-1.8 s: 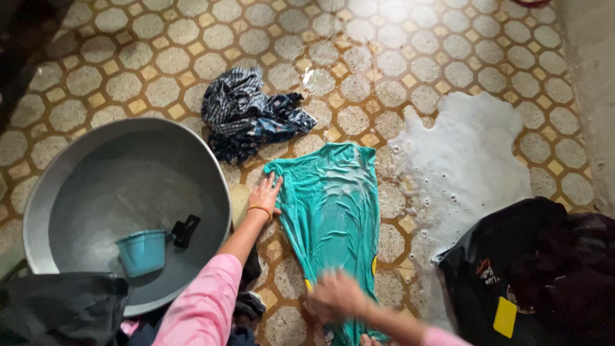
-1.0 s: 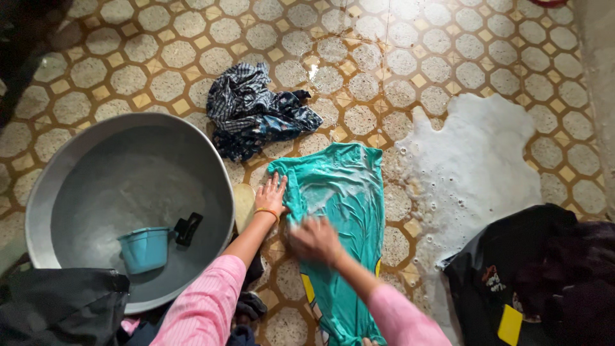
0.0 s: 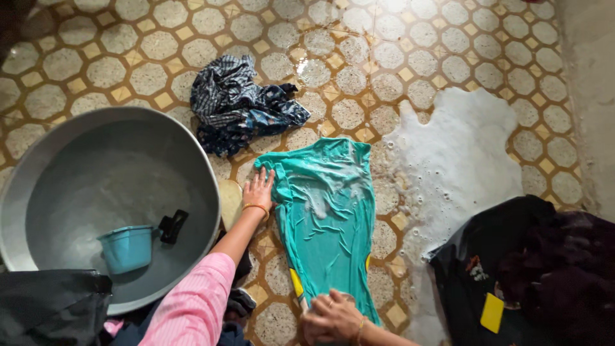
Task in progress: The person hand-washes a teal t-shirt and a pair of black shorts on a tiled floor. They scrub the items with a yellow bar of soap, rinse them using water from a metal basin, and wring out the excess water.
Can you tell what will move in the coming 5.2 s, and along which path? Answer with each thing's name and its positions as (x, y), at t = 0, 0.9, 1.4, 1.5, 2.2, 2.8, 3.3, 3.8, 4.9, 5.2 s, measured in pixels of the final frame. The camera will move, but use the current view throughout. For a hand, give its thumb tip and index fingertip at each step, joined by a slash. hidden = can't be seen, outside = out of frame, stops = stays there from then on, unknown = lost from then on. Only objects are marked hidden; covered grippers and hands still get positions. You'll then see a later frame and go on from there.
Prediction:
teal cartoon-print t-shirt: (325, 219) (323, 230) (318, 233) (316, 236) (326, 241) (327, 246) (333, 245) (330, 245) (340, 265) (338, 266)
beige oval scrub brush: (325, 311) (307, 164) (343, 221) (337, 220) (341, 225) (360, 168) (346, 160) (333, 168) (330, 248) (383, 184)
left hand: (275, 205)/(272, 170) (283, 198)/(279, 170) (254, 211)/(241, 205) (273, 232)/(264, 221) (345, 279)/(338, 275) (320, 315)/(335, 284) (329, 314)/(342, 279) (330, 306)/(341, 280) (344, 301)/(339, 286) (341, 306)/(330, 290)
right hand: (314, 339)/(306, 318) (294, 166)/(300, 150) (327, 221)/(340, 207) (324, 225)/(337, 209) (330, 226)/(336, 209) (346, 171)/(347, 158) (331, 163)/(333, 153) (322, 169)/(321, 157) (322, 263)/(315, 251) (373, 180)/(376, 165)

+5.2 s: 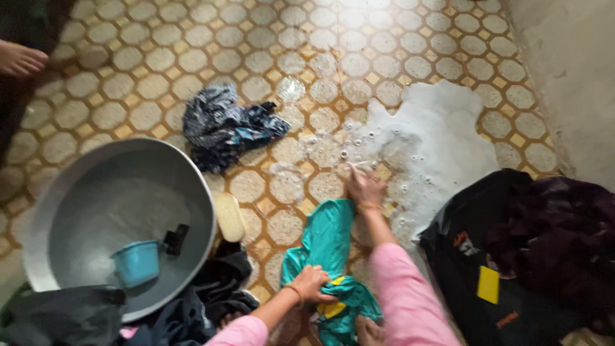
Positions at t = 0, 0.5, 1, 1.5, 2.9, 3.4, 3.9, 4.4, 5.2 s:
teal cartoon-print t-shirt: (329, 264) (323, 276) (326, 300) (323, 245) (320, 236) (327, 245) (343, 249) (420, 283) (320, 125)
beige oval scrub brush: (363, 181) (400, 233) stops
left hand: (334, 302)/(324, 289) (338, 301)/(325, 287) (310, 274)/(282, 258) (326, 224)/(318, 224) (309, 261)/(307, 262) (323, 272)/(309, 252) (280, 211)/(278, 205) (265, 140)/(237, 113) (251, 92)/(226, 72)
right hand: (352, 178)/(352, 163) (312, 250)/(314, 228) (336, 268)/(343, 273) (337, 235)/(328, 232) (307, 260)/(314, 253) (322, 279)/(334, 260) (395, 241)/(409, 221) outside (535, 62)/(561, 42)

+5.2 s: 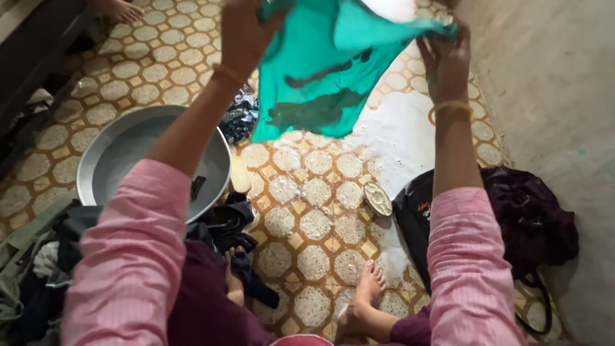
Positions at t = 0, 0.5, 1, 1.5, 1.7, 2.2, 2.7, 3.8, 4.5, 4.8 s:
teal cartoon-print t-shirt: (322, 67) (311, 187) (313, 189) (314, 188) (315, 187) (313, 187) (316, 185) (304, 193) (308, 172) (310, 163)
beige oval scrub brush: (378, 199) (378, 199) (378, 199) (381, 211) (384, 199) (329, 224) (331, 202) stops
left hand: (292, 34)/(280, 26) (284, 257)/(286, 246) (289, 266)/(289, 230) (293, 241)/(294, 237) (296, 245)/(296, 248) (295, 246)/(296, 247) (299, 237)/(299, 238) (302, 210)/(308, 194) (304, 172)/(298, 157) (308, 217)/(300, 197)
right hand: (433, 42)/(443, 32) (376, 210)/(376, 210) (377, 208)/(385, 207) (383, 214)/(392, 217) (390, 201)/(397, 204) (347, 217)/(350, 223) (370, 201)/(366, 213) (327, 213)/(349, 198) (324, 168)/(334, 157) (322, 199)/(343, 180)

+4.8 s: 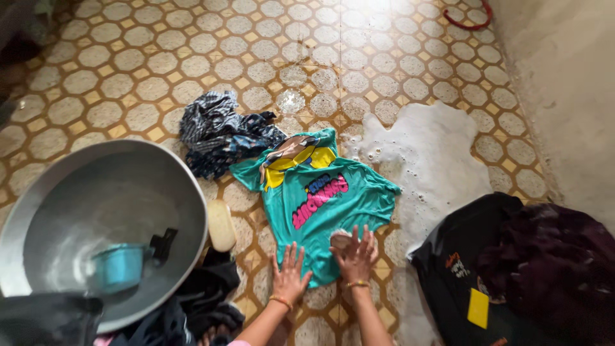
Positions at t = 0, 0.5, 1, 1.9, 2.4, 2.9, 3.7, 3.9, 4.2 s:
teal cartoon-print t-shirt: (315, 202) (314, 218) (310, 246) (310, 246) (317, 218) (319, 213) (317, 225) stops
beige oval scrub brush: (346, 244) (346, 244) (336, 279) (330, 279) (288, 290) (298, 281) (347, 248) (344, 253) (341, 241)
left hand: (312, 271)/(302, 245) (301, 292)/(301, 293) (163, 232)/(175, 232) (314, 227)/(312, 223) (288, 311)/(285, 272) (292, 318)/(282, 270) stops
right hand: (330, 248)/(357, 227) (321, 273)/(324, 248) (352, 268)/(351, 264) (323, 238)/(325, 230) (296, 298)/(291, 279) (310, 279)/(302, 265) (337, 255)/(336, 243) (336, 254)/(335, 241) (344, 247)/(333, 230)

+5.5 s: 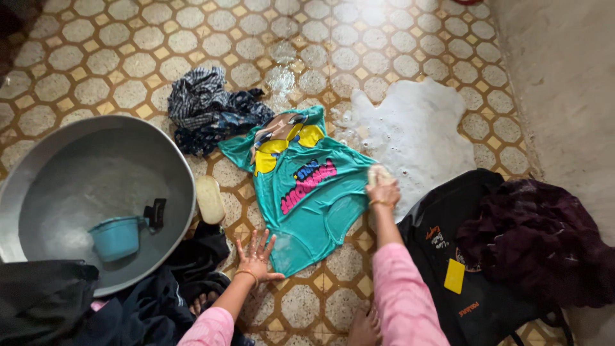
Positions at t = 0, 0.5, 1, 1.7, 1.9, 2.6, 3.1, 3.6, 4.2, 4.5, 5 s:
teal cartoon-print t-shirt: (304, 187) (309, 186) (309, 191) (287, 195) (289, 194) (291, 195) (296, 189) (292, 203) (291, 229) stops
beige oval scrub brush: (380, 179) (341, 226) (338, 246) (342, 232) (364, 208) (388, 184) (382, 191) stops
left hand: (283, 280)/(273, 235) (292, 266)/(289, 243) (276, 251)/(277, 250) (328, 280)/(332, 252) (333, 279)/(336, 247) (335, 286)/(336, 248) (299, 259)/(293, 248) (266, 270)/(266, 268) (280, 261)/(279, 246) (297, 274)/(287, 247) (309, 264)/(298, 236)
right hand: (359, 186)/(365, 169) (326, 235)/(342, 209) (328, 246)/(348, 224) (339, 238)/(342, 220) (350, 221)/(358, 203) (369, 187)/(390, 173) (329, 250)/(340, 236) (331, 264)/(336, 264) (305, 264)/(311, 247) (305, 275)/(312, 241) (303, 278)/(311, 243)

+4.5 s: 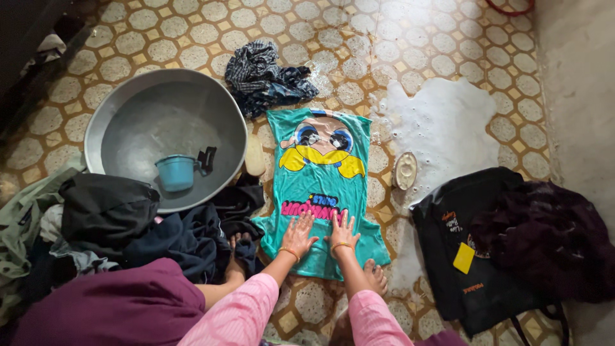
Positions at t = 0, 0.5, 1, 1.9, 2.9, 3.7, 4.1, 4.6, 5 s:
beige oval scrub brush: (406, 171) (406, 171) (406, 171) (406, 171) (406, 171) (345, 199) (354, 234) (354, 234) (346, 176)
left hand: (319, 235)/(313, 211) (330, 228)/(323, 204) (326, 221)/(319, 198) (337, 210)/(333, 193) (309, 214)/(297, 183) (303, 219)/(298, 185) (283, 208)/(277, 198) (292, 210)/(283, 200) (317, 241)/(321, 227)
right hand: (325, 239)/(335, 210) (323, 242)/(334, 211) (323, 242)/(334, 212) (324, 244)/(336, 213) (356, 185)/(370, 175) (337, 212)/(348, 195) (367, 226)/(372, 222) (347, 219)/(358, 208) (325, 198)/(338, 185)

